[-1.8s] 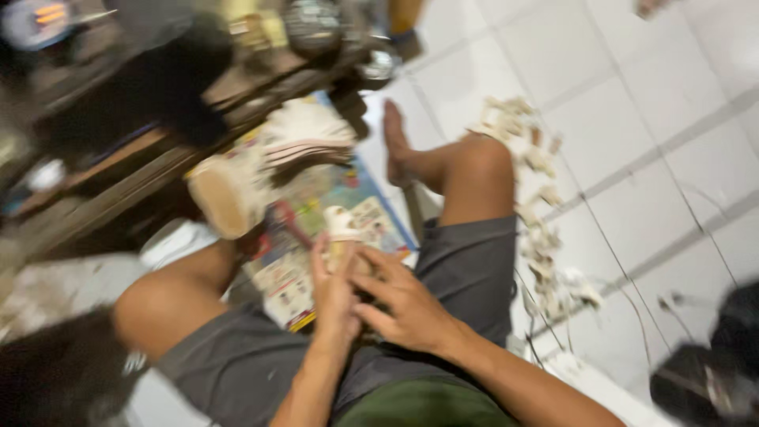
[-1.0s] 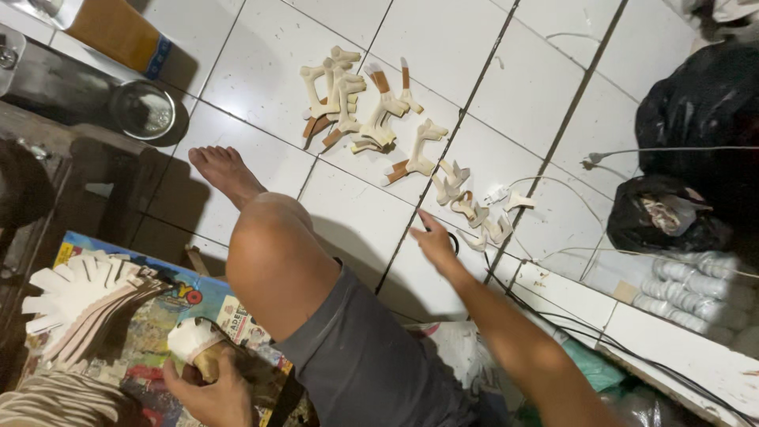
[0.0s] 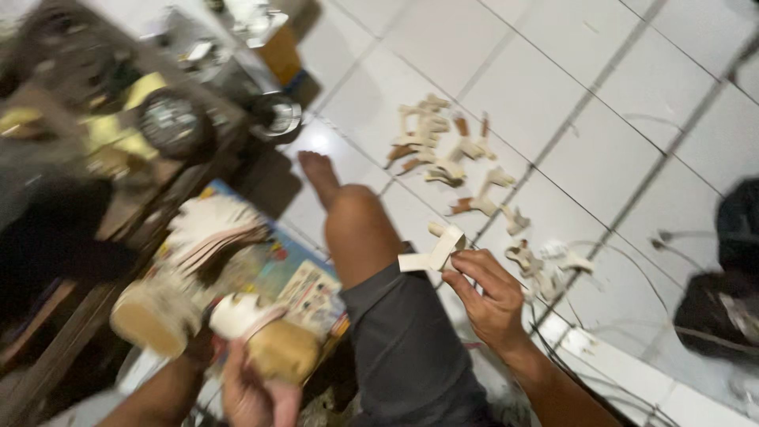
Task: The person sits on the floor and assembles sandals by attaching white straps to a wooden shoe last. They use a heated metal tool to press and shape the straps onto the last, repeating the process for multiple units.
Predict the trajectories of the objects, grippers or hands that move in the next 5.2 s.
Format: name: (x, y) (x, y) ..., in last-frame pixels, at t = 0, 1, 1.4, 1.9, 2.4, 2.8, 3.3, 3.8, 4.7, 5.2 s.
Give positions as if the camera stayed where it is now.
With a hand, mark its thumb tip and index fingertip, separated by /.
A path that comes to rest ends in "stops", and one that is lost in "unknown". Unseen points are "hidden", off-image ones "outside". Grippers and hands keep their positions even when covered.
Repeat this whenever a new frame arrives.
wooden shoe last with white sandal upper: (266, 336) (227, 388) (231, 400) (231, 425) outside (241, 406) outside outside (222, 344) outside
white branched heel strap: (436, 253) (246, 366) (243, 387) (242, 405) (240, 408) (245, 406) outside (242, 417) (237, 384) outside
left hand: (235, 346)/(253, 315) (231, 405)/(225, 359) (238, 419)/(233, 375) outside/(225, 398) outside/(237, 397) outside/(239, 391) outside/(250, 413) outside/(234, 409) (219, 419)/(203, 411) outside
right hand: (447, 275)/(452, 258) (286, 405)/(255, 372) (288, 406)/(255, 380) outside/(249, 408) outside/(247, 407) (287, 415)/(257, 380) outside outside/(254, 421) (274, 373)/(272, 357) outside

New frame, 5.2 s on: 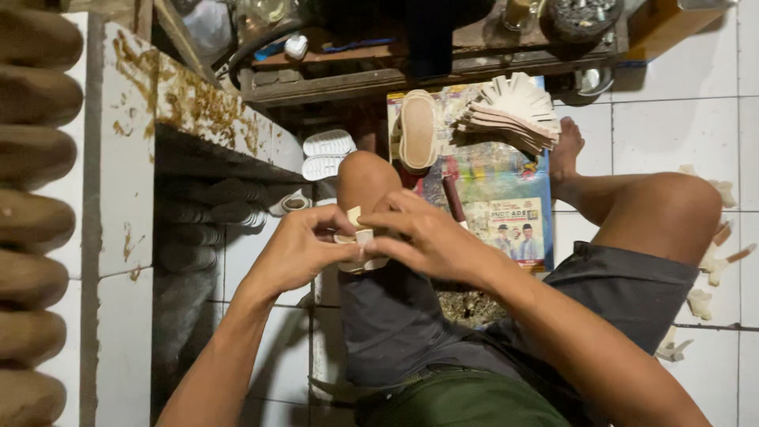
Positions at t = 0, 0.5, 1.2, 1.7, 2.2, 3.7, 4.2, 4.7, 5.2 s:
wooden shoe last with white sandal upper: (370, 247) (379, 243) (377, 247) (374, 250) (386, 262) (466, 237) (465, 243) (465, 266) (386, 245)
white branched heel strap: (359, 243) (367, 245) (366, 250) (364, 249) (375, 269) (461, 261) (458, 278) (459, 294) (377, 255)
left hand: (363, 252)/(355, 243) (366, 244)/(360, 235) (369, 253)/(363, 243) (372, 255)/(365, 245) (378, 293)/(362, 262) (415, 269)/(466, 255) (415, 276)/(466, 267) (421, 277)/(439, 273) (380, 270)/(358, 263)
right hand: (374, 246)/(364, 218) (370, 220)/(373, 219) (380, 225)/(370, 211) (369, 244)/(376, 232) (380, 284)/(379, 213) (446, 198)/(452, 217) (448, 206)/(462, 219) (457, 247)/(469, 216) (386, 237)/(375, 217)

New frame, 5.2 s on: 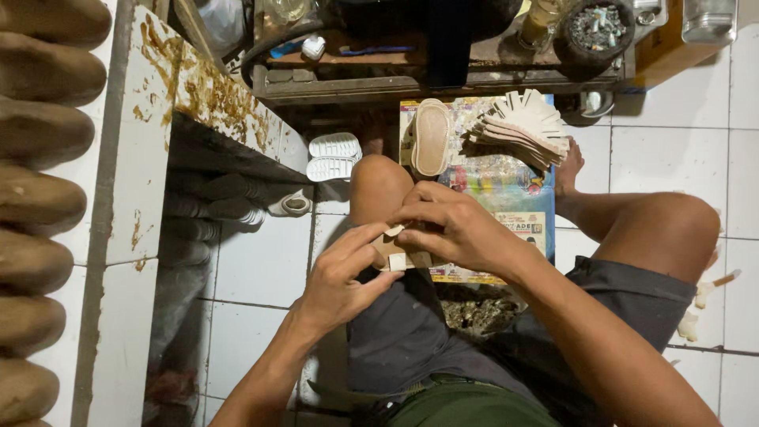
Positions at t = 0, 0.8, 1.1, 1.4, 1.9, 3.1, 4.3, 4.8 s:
wooden shoe last with white sandal upper: (406, 248) (412, 260) (411, 263) (410, 261) (452, 239) (453, 238) (404, 256) (406, 257)
white branched heel strap: (396, 257) (403, 269) (403, 273) (403, 273) (451, 265) (418, 261) (396, 262) (399, 264)
left hand: (397, 273)/(377, 265) (402, 283)/(381, 273) (401, 286)/(383, 278) (402, 290)/(383, 279) (405, 278)/(445, 266) (425, 283)/(402, 273) (396, 278)/(380, 269) (399, 280)/(379, 270)
right hand: (407, 240)/(397, 220) (408, 246)/(401, 234) (406, 249)/(404, 239) (417, 265)/(404, 231) (436, 196)/(434, 205) (472, 251)/(463, 195) (416, 260)/(394, 242) (419, 268)/(400, 248)

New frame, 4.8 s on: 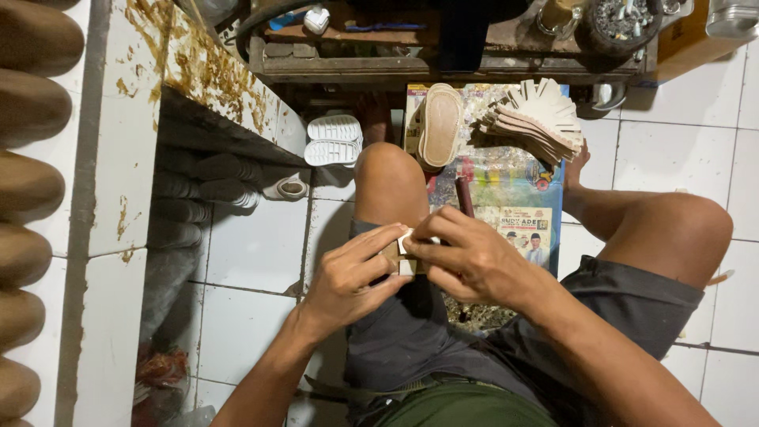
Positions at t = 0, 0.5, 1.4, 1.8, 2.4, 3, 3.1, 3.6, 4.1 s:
wooden shoe last with white sandal upper: (415, 255) (429, 239) (486, 246) (484, 284) (475, 335) (484, 350) (487, 352) (493, 361) (485, 338)
white branched heel strap: (407, 262) (411, 255) (475, 286) (478, 313) (474, 365) (482, 385) (483, 386) (487, 393) (485, 370)
left hand: (407, 279)/(386, 268) (416, 275)/(395, 259) (485, 285)/(476, 222) (470, 285)/(482, 255) (455, 307)/(477, 302) (474, 324)/(487, 328) (479, 326)/(489, 329) (493, 344)/(494, 333) (474, 334)/(487, 304)
right hand: (428, 267)/(409, 245) (448, 252)/(442, 215) (494, 282)/(478, 249) (510, 299)/(502, 256) (515, 320)/(491, 285) (508, 337)/(489, 307) (510, 335)/(491, 304) (503, 345)/(496, 330) (496, 255)/(488, 243)

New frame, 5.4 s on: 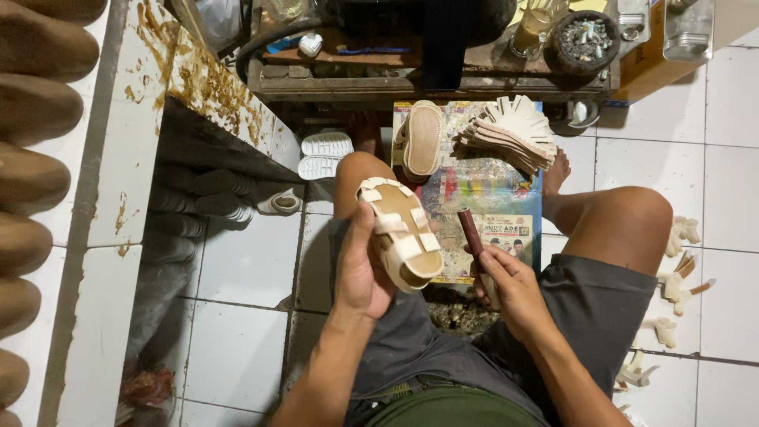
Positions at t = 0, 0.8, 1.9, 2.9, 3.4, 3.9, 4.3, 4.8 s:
wooden shoe last with white sandal upper: (400, 232) (374, 205) (386, 213) (389, 213) (384, 216) (387, 219) (381, 216) (381, 233)
white branched heel strap: (409, 248) (375, 232) (386, 240) (391, 247) (385, 243) (386, 243) (383, 247) (373, 265)
maroon tube tool with white end: (478, 251) (407, 215) (418, 217) (392, 222) (429, 215) (409, 204) (464, 204) (381, 199)
left hand: (353, 204)/(398, 196) (365, 170)/(376, 159) (385, 181)/(385, 168) (388, 183)/(387, 167) (371, 182)/(385, 175) (378, 180)/(388, 178) (392, 207)/(385, 178) (403, 246)/(409, 200)
right hand: (485, 256)/(469, 249) (450, 233)/(417, 236) (447, 251)/(440, 223) (432, 258)/(427, 230) (453, 248)/(450, 219) (437, 230)/(431, 204) (482, 232)/(482, 205) (423, 231)/(415, 203)

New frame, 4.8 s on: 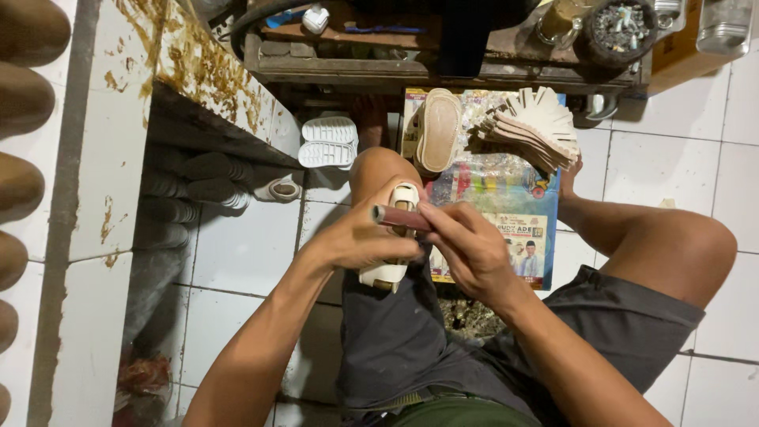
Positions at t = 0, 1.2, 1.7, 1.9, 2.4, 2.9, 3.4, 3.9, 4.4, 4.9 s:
wooden shoe last with white sandal upper: (394, 237) (400, 241) (395, 192) (400, 179) (402, 189) (396, 194) (403, 194) (401, 191) (384, 198) (391, 208)
maroon tube tool with white end: (410, 221) (427, 229) (463, 196) (404, 203) (436, 198) (451, 196) (451, 215) (406, 215) (418, 207) (434, 205)
left hand: (417, 254)/(424, 202) (420, 255)/(428, 213) (419, 235)/(421, 162) (423, 225)/(425, 160) (415, 226)/(421, 170) (414, 222)/(420, 167) (421, 232)/(422, 171) (422, 229)/(421, 168) (406, 228)/(408, 171) (415, 230)/(412, 171)
right hand: (439, 237)/(433, 207) (450, 247)/(446, 218) (466, 216)/(467, 183) (435, 218)/(430, 189) (446, 208)/(442, 179) (453, 211)/(451, 179) (458, 224)/(458, 194) (436, 225)/(432, 199) (429, 215)/(423, 188) (449, 218)/(445, 189)

